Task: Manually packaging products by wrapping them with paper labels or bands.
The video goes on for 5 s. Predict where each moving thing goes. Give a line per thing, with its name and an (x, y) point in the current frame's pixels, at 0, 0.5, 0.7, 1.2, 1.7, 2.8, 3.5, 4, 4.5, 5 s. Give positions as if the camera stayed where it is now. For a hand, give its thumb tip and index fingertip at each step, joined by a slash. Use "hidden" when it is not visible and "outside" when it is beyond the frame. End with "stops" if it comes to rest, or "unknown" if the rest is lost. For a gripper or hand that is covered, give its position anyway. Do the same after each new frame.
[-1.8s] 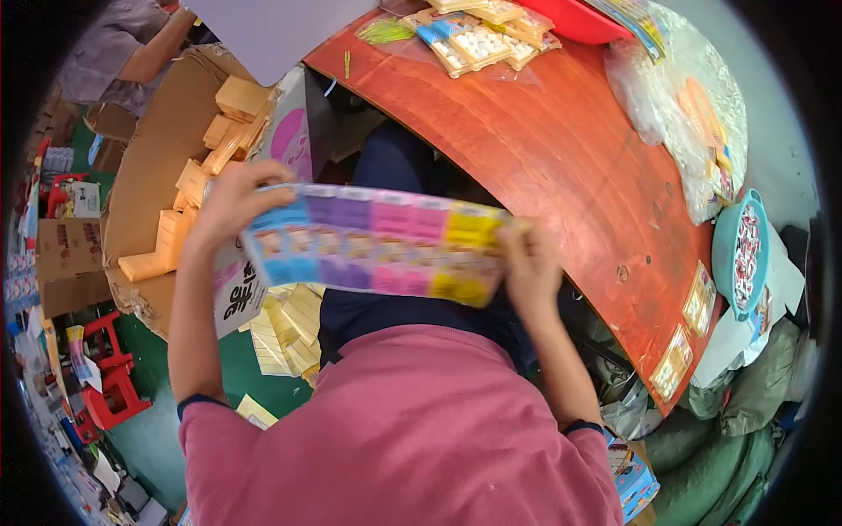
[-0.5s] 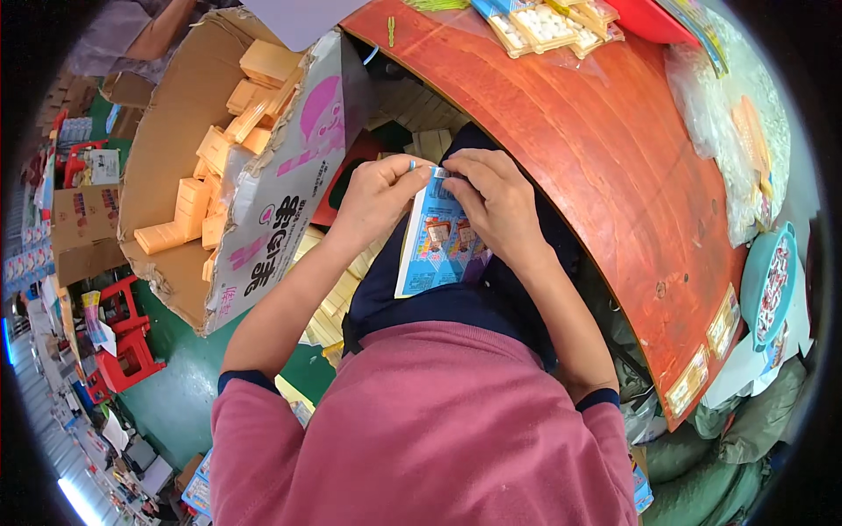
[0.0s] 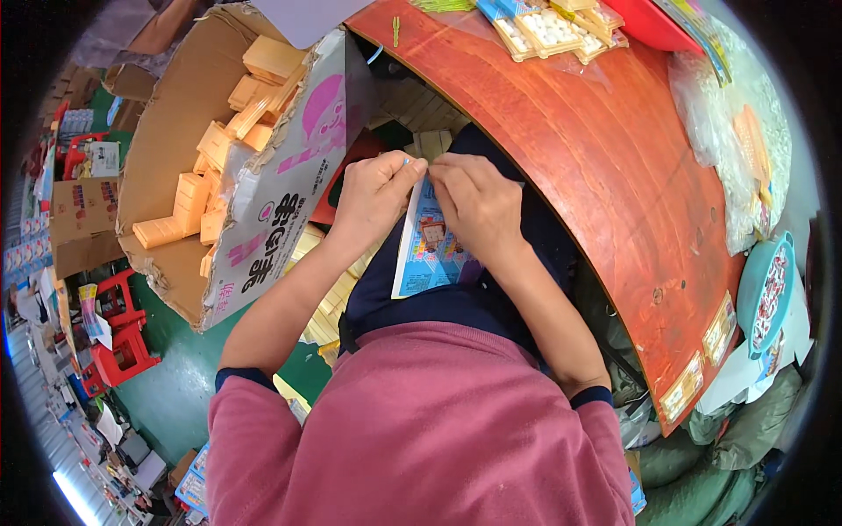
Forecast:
multicolored label sheet with yellow backing: (442, 242) (444, 243) (444, 240) (446, 223) (458, 232) stops
blue label strip: (420, 237) (421, 238) (420, 237) (428, 233) (727, 329) (698, 417) (679, 429) (680, 419) (688, 368) (678, 310)
blue label strip: (446, 252) (448, 255) (448, 255) (453, 199) hidden hidden hidden hidden (466, 249) (466, 249)
purple label strip: hidden hidden hidden (483, 194) hidden hidden hidden hidden (487, 251) (487, 251)
tan tray of white candies: hidden hidden hidden hidden (725, 339) (707, 290) (693, 292) (690, 263) (621, 193) (614, 208)
tan tray of white candies: (722, 330) (722, 330) (722, 330) (722, 330) (722, 330) (722, 330) (715, 333) (707, 317) (667, 262) (674, 249)
left hand: (419, 164)/(415, 178) (421, 166)/(410, 175) (416, 161)/(413, 180) (401, 154)/(402, 173) (575, 183)/(594, 169) (698, 344)/(707, 341) (708, 359)/(717, 350) (698, 344)/(705, 333) (655, 295)/(678, 283) (622, 225)/(647, 196)
right hand: (440, 178)/(441, 170) (441, 178)/(442, 168) (445, 185)/(441, 174) (459, 250)/(466, 245) (708, 393)/(707, 390) (679, 451)/(684, 443) (665, 459)/(670, 452) (667, 458)/(672, 447) (688, 414)/(693, 400) (705, 369)/(710, 342)

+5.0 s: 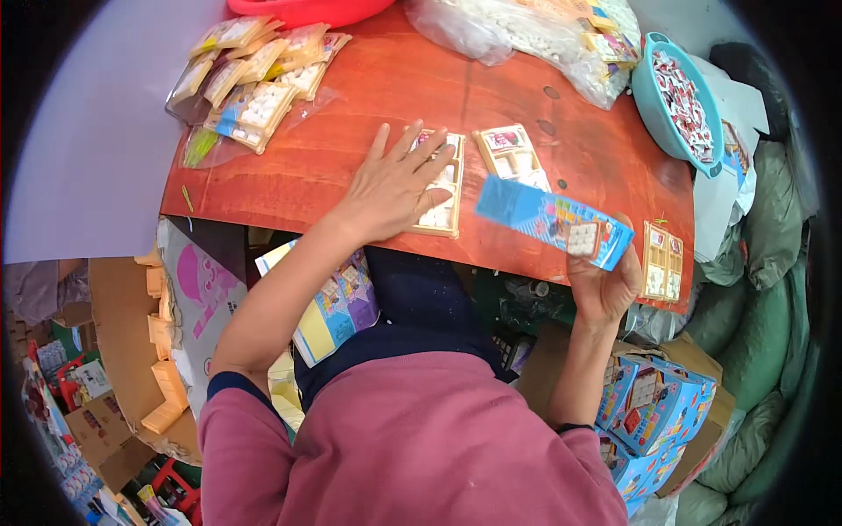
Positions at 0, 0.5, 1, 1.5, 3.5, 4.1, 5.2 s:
blue label strip: (555, 221) (466, 200) (413, 191) (412, 188) (351, 237) (301, 247) (235, 99)
tan tray of white candies: (433, 183) (401, 206) (401, 206) (401, 206) (358, 250) (308, 268) (265, 98)
left hand: (445, 192)/(452, 146) (326, 193)/(356, 176) (357, 190)/(350, 175) (367, 198)/(356, 177) (325, 253)/(337, 232) (293, 249)/(322, 245) (233, 109)/(243, 97)
right hand: (633, 251)/(621, 218) (543, 191)/(521, 165) (469, 177)/(482, 166) (457, 173)/(479, 163) (383, 196)/(394, 193) (302, 242)/(327, 238) (356, 212)/(360, 221)

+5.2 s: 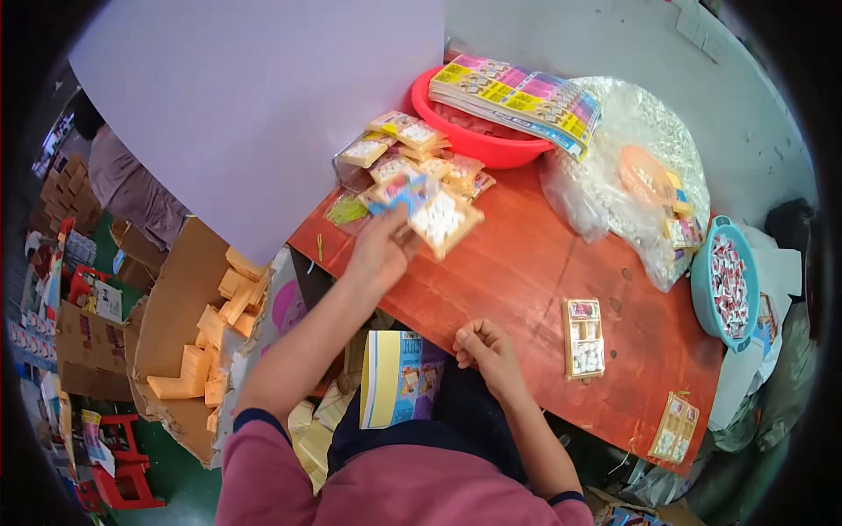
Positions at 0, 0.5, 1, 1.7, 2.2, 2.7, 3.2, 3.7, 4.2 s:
blue label strip: (405, 197) (402, 126) hidden hidden hidden hidden hidden hidden hidden
blue label strip: (409, 379) (409, 379) (393, 382) (390, 390) (414, 413) (586, 367) (588, 326) (527, 344) (461, 350)
purple label strip: (430, 379) (430, 379) (415, 383) (416, 405) (423, 377) (433, 394) stops
tan tray of white candies: (426, 209) (417, 135) hidden hidden hidden hidden hidden hidden hidden
tan tray of white candies: (583, 338) (583, 338) (583, 338) (583, 338) (583, 338) (583, 338) (583, 338) (526, 352) (460, 357)
left hand: (400, 204)/(407, 196) (388, 173)/(386, 169) (383, 352)/(378, 338) (379, 337)/(383, 340) (373, 331)/(372, 331) (526, 331)/(533, 333) (559, 324)/(555, 313) (497, 343)/(489, 332) (428, 349)/(423, 337)
right hand: (461, 330)/(460, 337) (462, 335)/(462, 343) (423, 369)/(423, 351) (402, 353)/(394, 340) (443, 429)/(450, 423) (634, 352)/(646, 342) (610, 322)/(628, 315) (553, 338)/(576, 324) (494, 345)/(516, 326)

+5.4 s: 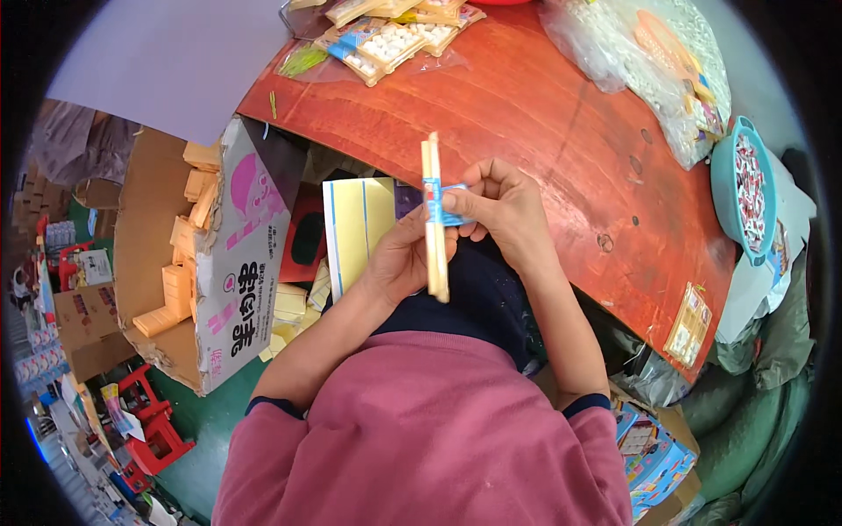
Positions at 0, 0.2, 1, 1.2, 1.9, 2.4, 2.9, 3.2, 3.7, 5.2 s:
multicolored label sheet with yellow backing: (372, 230) (372, 230) (372, 230) (372, 230) (395, 246) (369, 253) (359, 257) (375, 245) (360, 231) (360, 231)
blue label strip: (438, 201) (420, 195) (481, 18) (515, 54) stops
purple label strip: (426, 258) (426, 258) (426, 258) (426, 258) (421, 239) (392, 245) (391, 253) (411, 280) (596, 313) (519, 187)
purple label strip: hidden hidden hidden (457, 244) (440, 238) (411, 236) (415, 230) (418, 227) (422, 213) (422, 213)
tan tray of white candies: (434, 217) (423, 209) (482, 34) (510, 64) stops
tan tray of white candies: (683, 323) (683, 323) (683, 323) (683, 323) (624, 248) (563, 203) (563, 203) (563, 203) (570, 205) (515, 204)
tan tray of white candies: (696, 330) (696, 330) (696, 330) (696, 330) (659, 246) (603, 177) stops
left hand: (412, 204)/(449, 202) (406, 199)/(444, 202) (412, 20)/(413, 18) (409, 25)/(412, 20) (390, 185)/(379, 171) (358, 199)/(356, 197) (355, 194)/(349, 204) (356, 189)/(351, 189) (551, 250)/(566, 210) (477, 187)/(469, 170)
right hand: (443, 195)/(459, 182) (434, 193)/(458, 176) (563, 222)/(567, 223) (672, 279)/(690, 279) (628, 238)/(656, 225) (423, 227)/(420, 210) (389, 217)/(368, 190) (430, 306)/(435, 297) (668, 288)/(680, 271) (554, 181)/(580, 166)

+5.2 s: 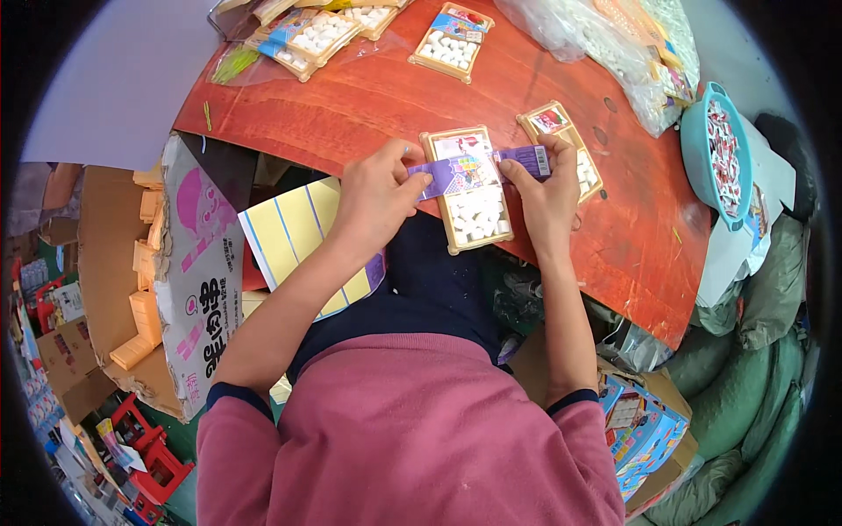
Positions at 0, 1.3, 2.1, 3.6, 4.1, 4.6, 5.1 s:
multicolored label sheet with yellow backing: (309, 243) (309, 243) (309, 243) (309, 243) (322, 249) (299, 272) (304, 268)
purple label strip: (471, 171) (404, 206) (333, 210) hidden (467, 25) stops
purple label strip: (375, 270) (375, 270) (375, 270) (375, 270) (367, 230) (347, 249) (345, 243)
tan tray of white candies: (468, 189) (397, 219) (335, 232) outside (467, 25) stops
tan tray of white candies: (563, 149) (563, 149) (563, 149) (560, 146) (470, 145) (462, 155) (462, 155)
left hand: (424, 176)/(415, 159) (367, 218)/(372, 202) (323, 211)/(354, 206) (314, 26)/(325, 26) (331, 199)/(311, 173) (297, 204)/(295, 206) (295, 203)/(295, 207)
right hand: (510, 161)/(537, 142) (438, 182)/(450, 166) (333, 207)/(343, 201) (548, 160)/(578, 135) (454, 184)/(496, 136) (332, 203)/(315, 183) (339, 204)/(316, 189)

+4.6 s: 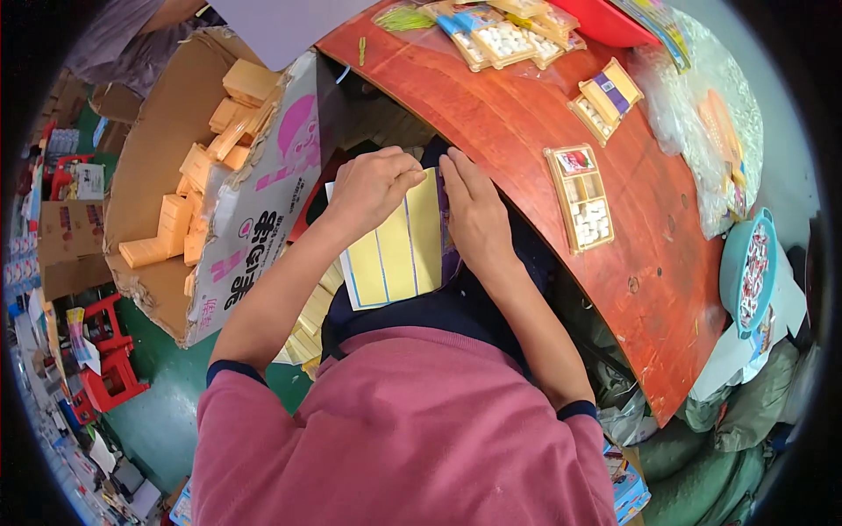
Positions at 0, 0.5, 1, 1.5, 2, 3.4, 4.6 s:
multicolored label sheet with yellow backing: (399, 239) (396, 237) (398, 237) (418, 214) (402, 203) stops
purple label strip: (449, 237) (447, 230) (449, 232) (587, 309) (589, 193) (516, 207) (521, 214)
tan tray of white candies: (580, 199) (580, 199) (580, 199) (580, 199) (580, 199) (514, 216) (516, 216)
left hand: (419, 175)/(410, 176) (415, 174)/(408, 177) (414, 173)/(405, 176) (446, 178)/(449, 153) (554, 194)/(548, 177) (482, 196)/(484, 194) (500, 206)/(494, 192)
right hand: (452, 189)/(447, 164) (455, 193)/(444, 169) (456, 201)/(456, 187) (662, 275)/(661, 281) (628, 183)/(638, 178) (552, 198)/(572, 188) (553, 191)/(571, 185)

